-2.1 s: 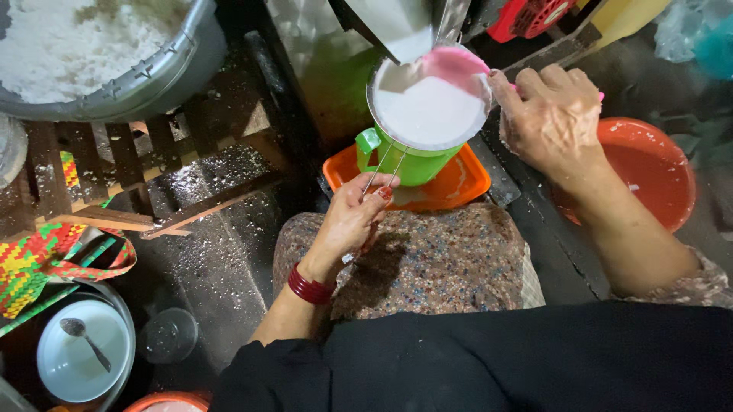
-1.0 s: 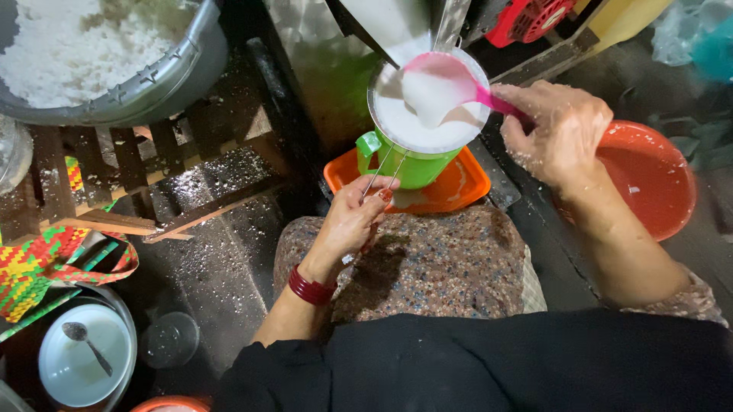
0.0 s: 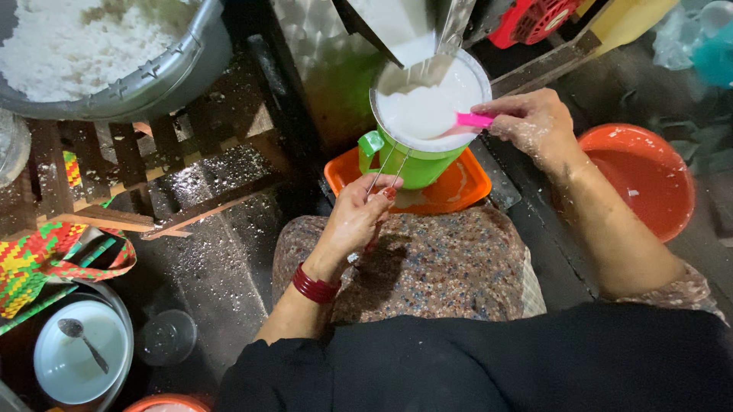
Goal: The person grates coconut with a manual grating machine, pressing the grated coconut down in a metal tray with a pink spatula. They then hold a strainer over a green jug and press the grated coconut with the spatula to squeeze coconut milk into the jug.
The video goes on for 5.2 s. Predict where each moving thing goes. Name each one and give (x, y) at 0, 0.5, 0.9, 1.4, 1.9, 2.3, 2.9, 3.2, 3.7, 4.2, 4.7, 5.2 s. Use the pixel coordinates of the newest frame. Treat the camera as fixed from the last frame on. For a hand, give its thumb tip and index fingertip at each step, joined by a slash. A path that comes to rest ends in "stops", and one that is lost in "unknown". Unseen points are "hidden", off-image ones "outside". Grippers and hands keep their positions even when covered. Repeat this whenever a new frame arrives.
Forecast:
pink plastic spatula: (463, 119) (487, 82) (477, 77) (463, 122) (470, 100) (472, 70) (462, 125) (462, 109) (472, 78) (465, 136) (454, 121) (463, 84)
left hand: (391, 196)/(400, 181) (393, 196)/(402, 184) (392, 195)/(401, 182) (395, 195)/(403, 185) (392, 194)/(401, 184) (394, 193)/(401, 184) (391, 196)/(399, 184) (388, 205)/(397, 192) (385, 202)/(395, 186) (393, 202)/(397, 171) (385, 204)/(388, 174) (375, 205)/(375, 169)
right hand: (497, 126)/(480, 107) (529, 117)/(519, 90) (510, 116)/(498, 91) (493, 128)/(480, 111) (517, 123)/(505, 97) (516, 111)/(498, 85) (492, 130)/(481, 112) (504, 125)/(497, 104) (510, 115)/(494, 89) (490, 145)/(480, 125) (483, 144)/(480, 120) (494, 109)/(481, 88)

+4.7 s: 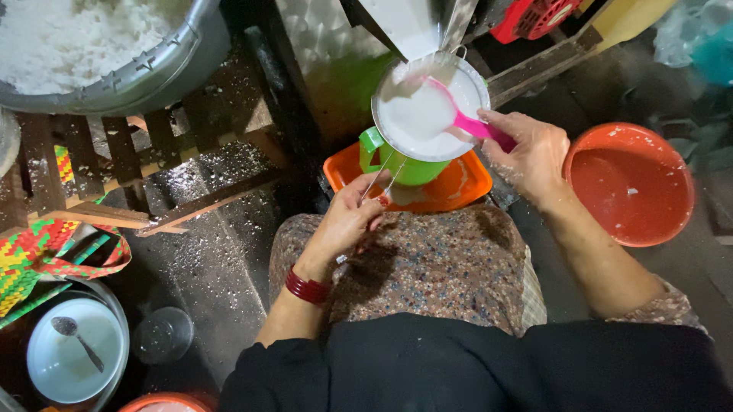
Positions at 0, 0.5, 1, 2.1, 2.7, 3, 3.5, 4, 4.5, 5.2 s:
metal mesh strainer: (431, 106) (430, 104) (431, 105) (433, 107) (433, 107) (433, 107) (433, 107) (433, 107) (433, 119) (435, 121)
pink plastic spatula: (456, 118) (465, 80) (463, 109) (478, 83) (465, 94) (456, 96) (464, 103) (473, 110) (471, 105) (457, 145)
large gray basin of grated coconut: (105, 45) (105, 45) (105, 45) (105, 45) (81, 7) (81, 4) (86, 26) (93, 33) (104, 44) (104, 44)
left hand: (386, 201)/(388, 172) (375, 202)/(375, 166) (377, 203)/(378, 169) (207, 120)/(188, 118) (84, 96)/(73, 95) (86, 86)/(70, 83) (89, 92)/(32, 80) (117, 114)/(76, 112) (369, 224)/(374, 189) (372, 225)/(383, 190)
right hand: (484, 141)/(483, 117) (497, 106)/(484, 84) (484, 129)/(484, 110) (514, 127)/(508, 110) (496, 138)/(492, 117) (492, 141)/(487, 120) (504, 142)/(498, 121) (515, 156)/(508, 131) (512, 137)/(495, 110) (484, 162)/(482, 139)

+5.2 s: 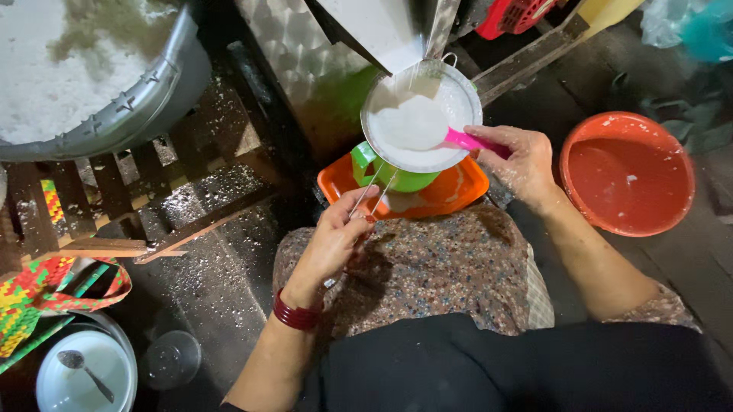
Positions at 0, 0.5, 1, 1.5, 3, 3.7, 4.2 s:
pink plastic spatula: (448, 137) (445, 98) (423, 106) (460, 84) (465, 124) (461, 66) (430, 117)
left hand: (369, 225)/(377, 189) (364, 212)/(376, 188) stops
right hand: (476, 152)/(473, 129) (499, 137)/(482, 109) (485, 118)/(451, 105) (502, 120)/(482, 93) (498, 141)/(484, 120) (502, 110)/(480, 85) (481, 140)/(451, 122)

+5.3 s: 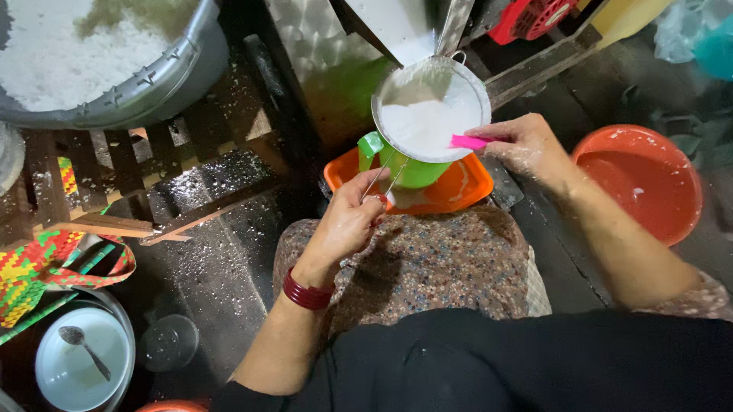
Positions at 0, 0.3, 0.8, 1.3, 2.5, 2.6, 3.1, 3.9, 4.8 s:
pink plastic spatula: (457, 141) (465, 122) (451, 124) (446, 119) (454, 119) (456, 116) (475, 114) (471, 120) (466, 123)
left hand: (382, 202)/(388, 172) (376, 209)/(386, 179) (373, 210)/(384, 178) (371, 207)/(382, 176) (370, 207)/(380, 177) stops
right hand: (486, 150)/(473, 131) (490, 147)/(487, 123) (491, 141)/(476, 117) (478, 132)/(466, 112) (477, 133)/(469, 112) (477, 133)/(471, 112) (507, 129)/(490, 107) (507, 136)/(484, 117) (499, 136)/(479, 117)

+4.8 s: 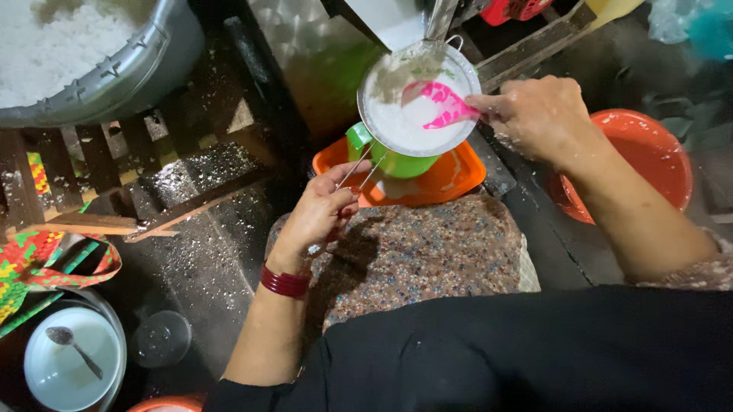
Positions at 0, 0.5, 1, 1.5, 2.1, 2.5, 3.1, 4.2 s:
pink plastic spatula: (456, 108) (447, 123) (450, 108) (434, 114) (443, 89) (447, 79) (426, 113) (436, 84)
right hand: (490, 120)/(470, 101) (494, 146)/(467, 120) (491, 124)/(470, 101) (449, 131)/(450, 112) (479, 95)/(464, 88) (493, 83)/(473, 71) (441, 133)/(445, 114) (468, 97)/(453, 80)

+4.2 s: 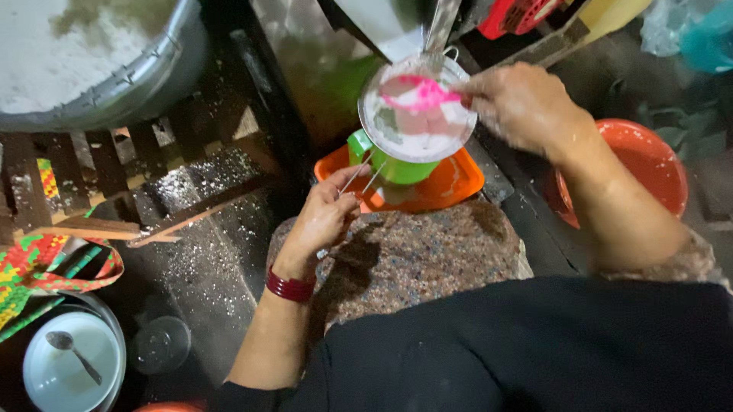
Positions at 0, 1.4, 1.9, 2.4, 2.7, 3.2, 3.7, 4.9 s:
pink plastic spatula: (434, 95) (457, 91) (462, 110) (447, 118) (446, 128) (440, 125) (419, 119) (435, 94)
right hand: (465, 107)/(451, 91) (491, 101)/(469, 82) (499, 120)/(478, 105) (479, 146)/(462, 119) (487, 151)/(466, 123) (487, 130)/(461, 116) (444, 140)/(440, 126) (467, 107)/(451, 93)

